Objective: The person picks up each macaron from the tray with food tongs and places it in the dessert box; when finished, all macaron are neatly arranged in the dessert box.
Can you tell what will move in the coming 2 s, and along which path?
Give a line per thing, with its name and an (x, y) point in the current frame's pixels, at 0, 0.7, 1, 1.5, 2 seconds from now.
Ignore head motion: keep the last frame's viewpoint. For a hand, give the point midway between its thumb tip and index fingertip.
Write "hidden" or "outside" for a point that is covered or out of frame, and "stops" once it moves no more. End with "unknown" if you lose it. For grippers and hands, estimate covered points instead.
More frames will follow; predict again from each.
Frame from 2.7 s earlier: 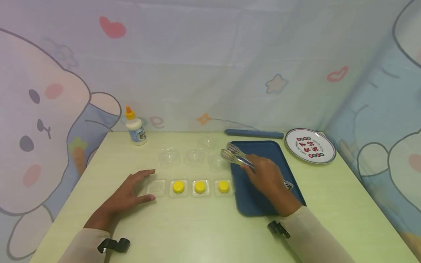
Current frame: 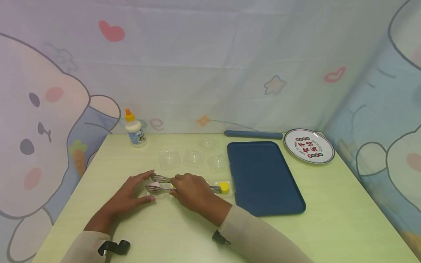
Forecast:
metal food tongs: (184, 187) (185, 187) (192, 185) (212, 180) (231, 178)
right hand: (173, 185) (174, 183) (181, 180) (199, 174) (218, 171)

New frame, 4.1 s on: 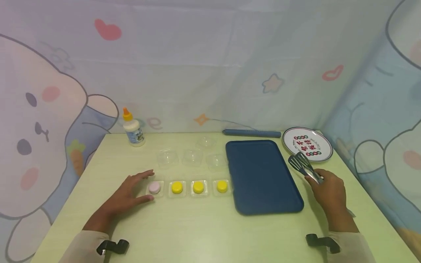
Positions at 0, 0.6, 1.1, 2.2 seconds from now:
left hand: (156, 181) (156, 182) (156, 181) (182, 161)
right hand: (303, 172) (303, 174) (303, 174) (265, 158)

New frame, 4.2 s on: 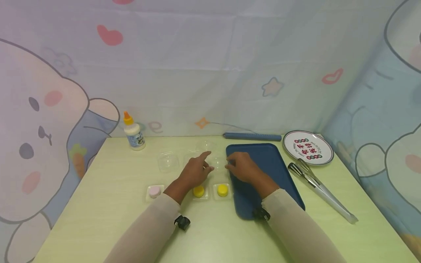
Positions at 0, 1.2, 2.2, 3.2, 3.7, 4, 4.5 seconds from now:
clear plastic dome lid: (218, 163) (220, 167) (222, 185) stops
left hand: (211, 158) (211, 168) (217, 183) (216, 185) (216, 187) (216, 185) (215, 183)
right hand: (224, 161) (223, 163) (225, 181) (225, 184) (225, 185) (225, 184) (224, 182)

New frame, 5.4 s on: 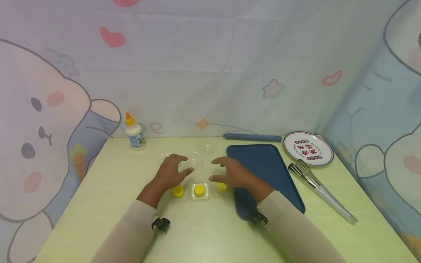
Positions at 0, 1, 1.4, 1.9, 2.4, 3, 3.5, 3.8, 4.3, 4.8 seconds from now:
clear plastic dome lid: (194, 160) (194, 162) (196, 161) (200, 162) (203, 163) (204, 168) (203, 171) (202, 174) (202, 183) (200, 187)
left hand: (190, 162) (192, 161) (189, 159) (191, 160) (194, 160) (197, 168) (196, 170) (198, 173) (197, 180) (197, 184)
right hand: (210, 168) (199, 164) (202, 160) (209, 160) (211, 160) (211, 167) (208, 169) (206, 172) (207, 180) (205, 184)

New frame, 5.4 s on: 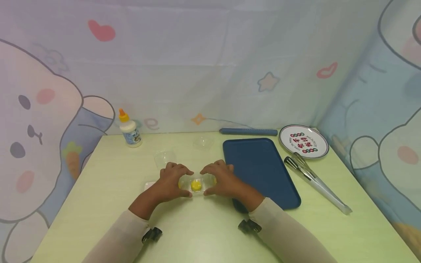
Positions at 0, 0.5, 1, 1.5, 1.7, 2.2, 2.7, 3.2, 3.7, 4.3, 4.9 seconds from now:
clear plastic dome lid: (164, 159) (164, 159) (164, 159) (164, 159) (164, 159) (164, 159) (164, 159) (169, 156) (177, 156) (176, 159) (174, 163)
left hand: (193, 182) (192, 180) (182, 168) (167, 158) (165, 156) (163, 157) (163, 157) (167, 155) (174, 154) (171, 156) (171, 159)
right hand: (201, 181) (202, 180) (200, 175) (194, 165) (192, 162) (188, 159) (186, 158) (185, 156) (186, 152) (184, 156) (182, 158)

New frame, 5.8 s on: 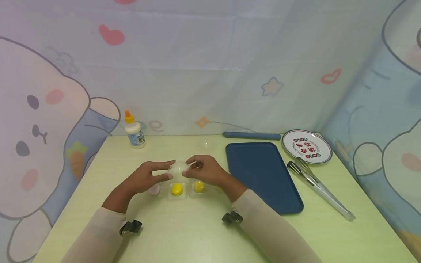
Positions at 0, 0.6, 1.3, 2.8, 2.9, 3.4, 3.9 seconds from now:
clear plastic dome lid: (179, 170) (177, 182) (176, 187) stops
left hand: (175, 167) (174, 180) (173, 185) (174, 182) (174, 180) (175, 170) (186, 158)
right hand: (185, 166) (182, 179) (181, 184) (182, 182) (182, 182) (189, 166) (201, 157)

